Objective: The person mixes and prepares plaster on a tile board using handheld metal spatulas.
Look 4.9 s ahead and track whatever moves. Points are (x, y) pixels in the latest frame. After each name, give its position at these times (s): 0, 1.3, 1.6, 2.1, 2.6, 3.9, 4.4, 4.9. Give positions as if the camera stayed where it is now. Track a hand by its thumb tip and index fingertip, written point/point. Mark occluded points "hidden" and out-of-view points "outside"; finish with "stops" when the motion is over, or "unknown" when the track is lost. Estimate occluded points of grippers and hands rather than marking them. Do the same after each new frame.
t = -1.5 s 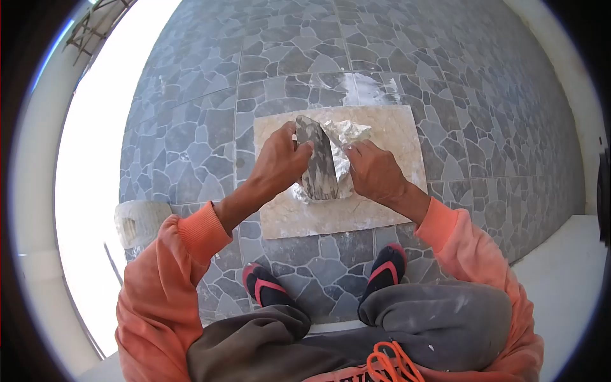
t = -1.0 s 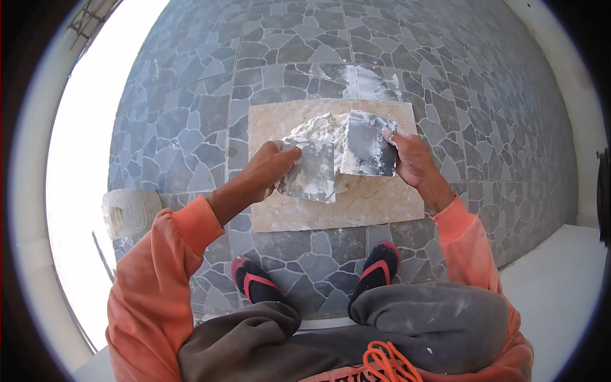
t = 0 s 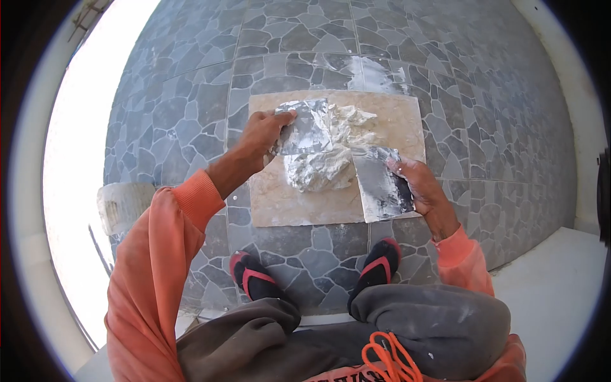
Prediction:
large metal spatula with rounded corners: (303, 128) (312, 133) (290, 146) (289, 158) (297, 163) (302, 165) (307, 163) (308, 167)
small rectangular metal spatula: (385, 183) (424, 141) (416, 133) (406, 136) (389, 146) (390, 133) (393, 146) (398, 139)
left hand: (294, 114)/(295, 123) (308, 111)/(309, 111) (290, 126)/(286, 124) (287, 137)/(283, 134) (297, 143)/(288, 136) (300, 145)/(281, 132) (306, 144)/(283, 131) (311, 148)/(288, 134)
right hand: (390, 161)/(380, 160) (434, 148)/(434, 143) (425, 135)/(422, 134) (412, 133)/(410, 132) (393, 144)/(389, 139) (398, 147)/(394, 142) (398, 157)/(393, 152) (404, 148)/(399, 145)

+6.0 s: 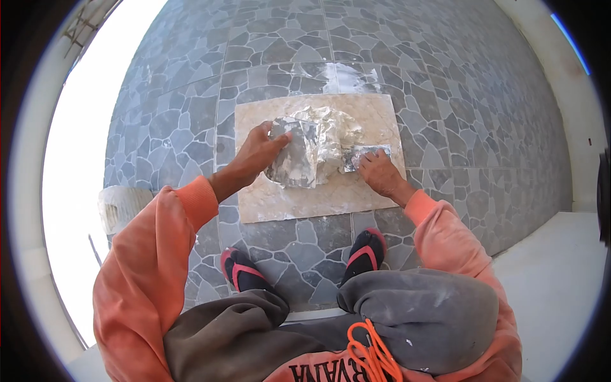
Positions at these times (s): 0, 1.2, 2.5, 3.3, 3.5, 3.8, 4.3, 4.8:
large metal spatula with rounded corners: (292, 153) (286, 155) (277, 159) (278, 156) (277, 158) (279, 158) (278, 157) (285, 157)
small rectangular metal spatula: (366, 158) (355, 172) (353, 142) (355, 138) (351, 130) (350, 133) (345, 118) (355, 128)
left hand: (290, 135)/(273, 128) (285, 138)/(274, 133) (278, 141)/(263, 136) (277, 139)/(261, 134) (278, 143)/(263, 137) (276, 143)/(260, 137) (280, 139)/(263, 136) (281, 141)/(264, 135)
right hand: (364, 170)/(359, 162) (355, 188)/(351, 180) (355, 157)/(351, 153) (357, 148)/(354, 148) (358, 139)/(355, 140) (357, 140)/(358, 142) (353, 126)/(351, 127) (367, 133)/(360, 134)

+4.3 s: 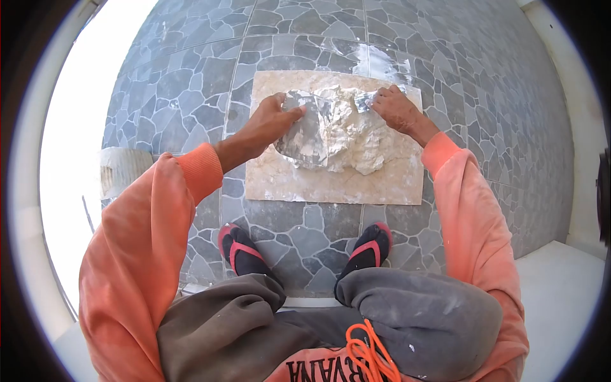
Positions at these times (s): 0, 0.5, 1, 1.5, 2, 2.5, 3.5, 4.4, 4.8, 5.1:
large metal spatula with rounded corners: (302, 128) (308, 129) (312, 132) (314, 133) (310, 131) (311, 130) (314, 136) (315, 136) (313, 137) (308, 138)
small rectangular metal spatula: (375, 99) (383, 111) (400, 119) (391, 130) (382, 146) (368, 178) (382, 191) (386, 200) (392, 202) (399, 199)
left hand: (309, 109)/(287, 102) (309, 111)/(288, 101) (316, 111)/(301, 105) (315, 113)/(298, 103) (311, 112)/(298, 106) (314, 110)/(305, 107) (319, 114)/(311, 113) (317, 117)/(312, 116) (317, 116)/(310, 116) (314, 120)/(307, 120)
right hand: (382, 109)/(380, 110) (394, 119)/(387, 119) (408, 133)/(399, 128) (400, 138)/(392, 135) (381, 165)/(379, 160) (368, 200)/(366, 192) (379, 213)/(378, 204) (378, 219)/(376, 205) (386, 221)/(383, 207) (394, 218)/(390, 202)

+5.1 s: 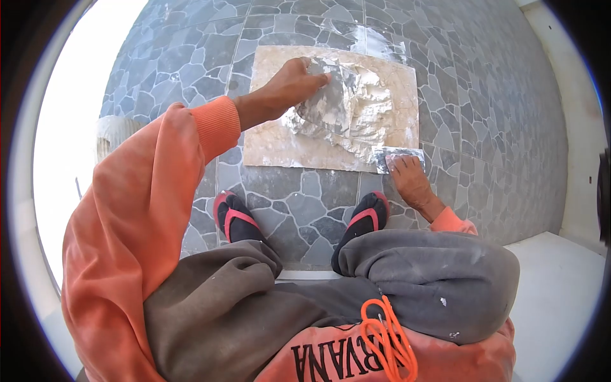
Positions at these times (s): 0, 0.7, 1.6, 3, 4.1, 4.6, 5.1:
large metal spatula with rounded corners: (321, 95) (319, 95) (316, 94) (317, 91) (314, 84) (322, 85) (326, 85)
small rectangular metal spatula: (398, 159) (396, 162) (372, 143) (343, 149) (366, 136) (377, 126) (381, 122)
left hand: (329, 78)/(319, 79) (324, 75)/(312, 74) (319, 72)/(305, 72) (317, 73)/(306, 75) (317, 65)/(301, 61) (321, 68)/(312, 68) (325, 67)/(313, 65)
right hand: (393, 177)/(389, 163) (394, 177)/(389, 162) (368, 153)/(369, 149) (337, 163)/(338, 158) (358, 150)/(359, 145) (372, 139)/(372, 135) (376, 136)/(376, 133)

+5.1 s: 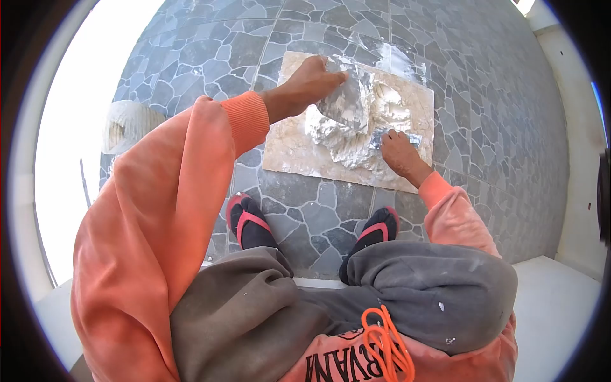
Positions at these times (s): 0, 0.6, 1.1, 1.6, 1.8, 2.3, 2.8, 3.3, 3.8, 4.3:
large metal spatula with rounded corners: (344, 94) (346, 93) (344, 93) (345, 92) (344, 91) (349, 91) (351, 92) (355, 92) stops
small rectangular metal spatula: (394, 139) (392, 137) (394, 129) (380, 143) (388, 140) (371, 148) (375, 151) (372, 148) (379, 138) (357, 149)
left hand: (344, 75)/(331, 74) (348, 76)/(335, 75) (347, 77)/(336, 79) (348, 73)/(336, 74) (347, 73)/(332, 71) (352, 72)/(338, 73) (351, 73)/(338, 72) (356, 73)/(337, 66) stops
right hand: (388, 153)/(388, 150) (388, 149)/(388, 148) (395, 141)/(394, 141) (373, 157)/(373, 154) (381, 154)/(381, 151) (368, 161)/(368, 157) (372, 161)/(372, 159) (367, 164)/(367, 161) (375, 156)/(376, 155) (357, 167)/(359, 160)

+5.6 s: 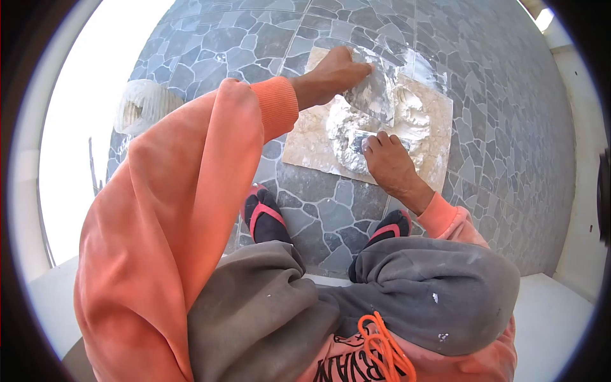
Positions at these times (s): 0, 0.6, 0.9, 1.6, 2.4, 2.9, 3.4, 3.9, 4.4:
large metal spatula with rounded corners: (369, 86) (372, 82) (368, 83) (294, 140) (334, 116) (390, 97) (391, 114) (359, 83) (297, 97)
small rectangular metal spatula: (373, 142) (381, 146) (379, 145) (395, 141) (417, 140) (426, 142) (404, 128) (415, 124) (386, 126)
left hand: (373, 68)/(357, 66) (372, 65)/(355, 59) (368, 66)/(351, 60) (290, 128)/(279, 125) (336, 104)/(325, 99) (394, 80)/(381, 73) (394, 92)/(380, 88) (375, 64)/(364, 55) (302, 78)/(297, 69)
right hand: (372, 158)/(374, 155) (373, 161)/(375, 158) (373, 161)/(375, 160) (405, 155)/(400, 148) (429, 155)/(424, 143) (428, 157)/(431, 143) (407, 147)/(407, 135) (427, 130)/(424, 129) (399, 143)/(393, 133)

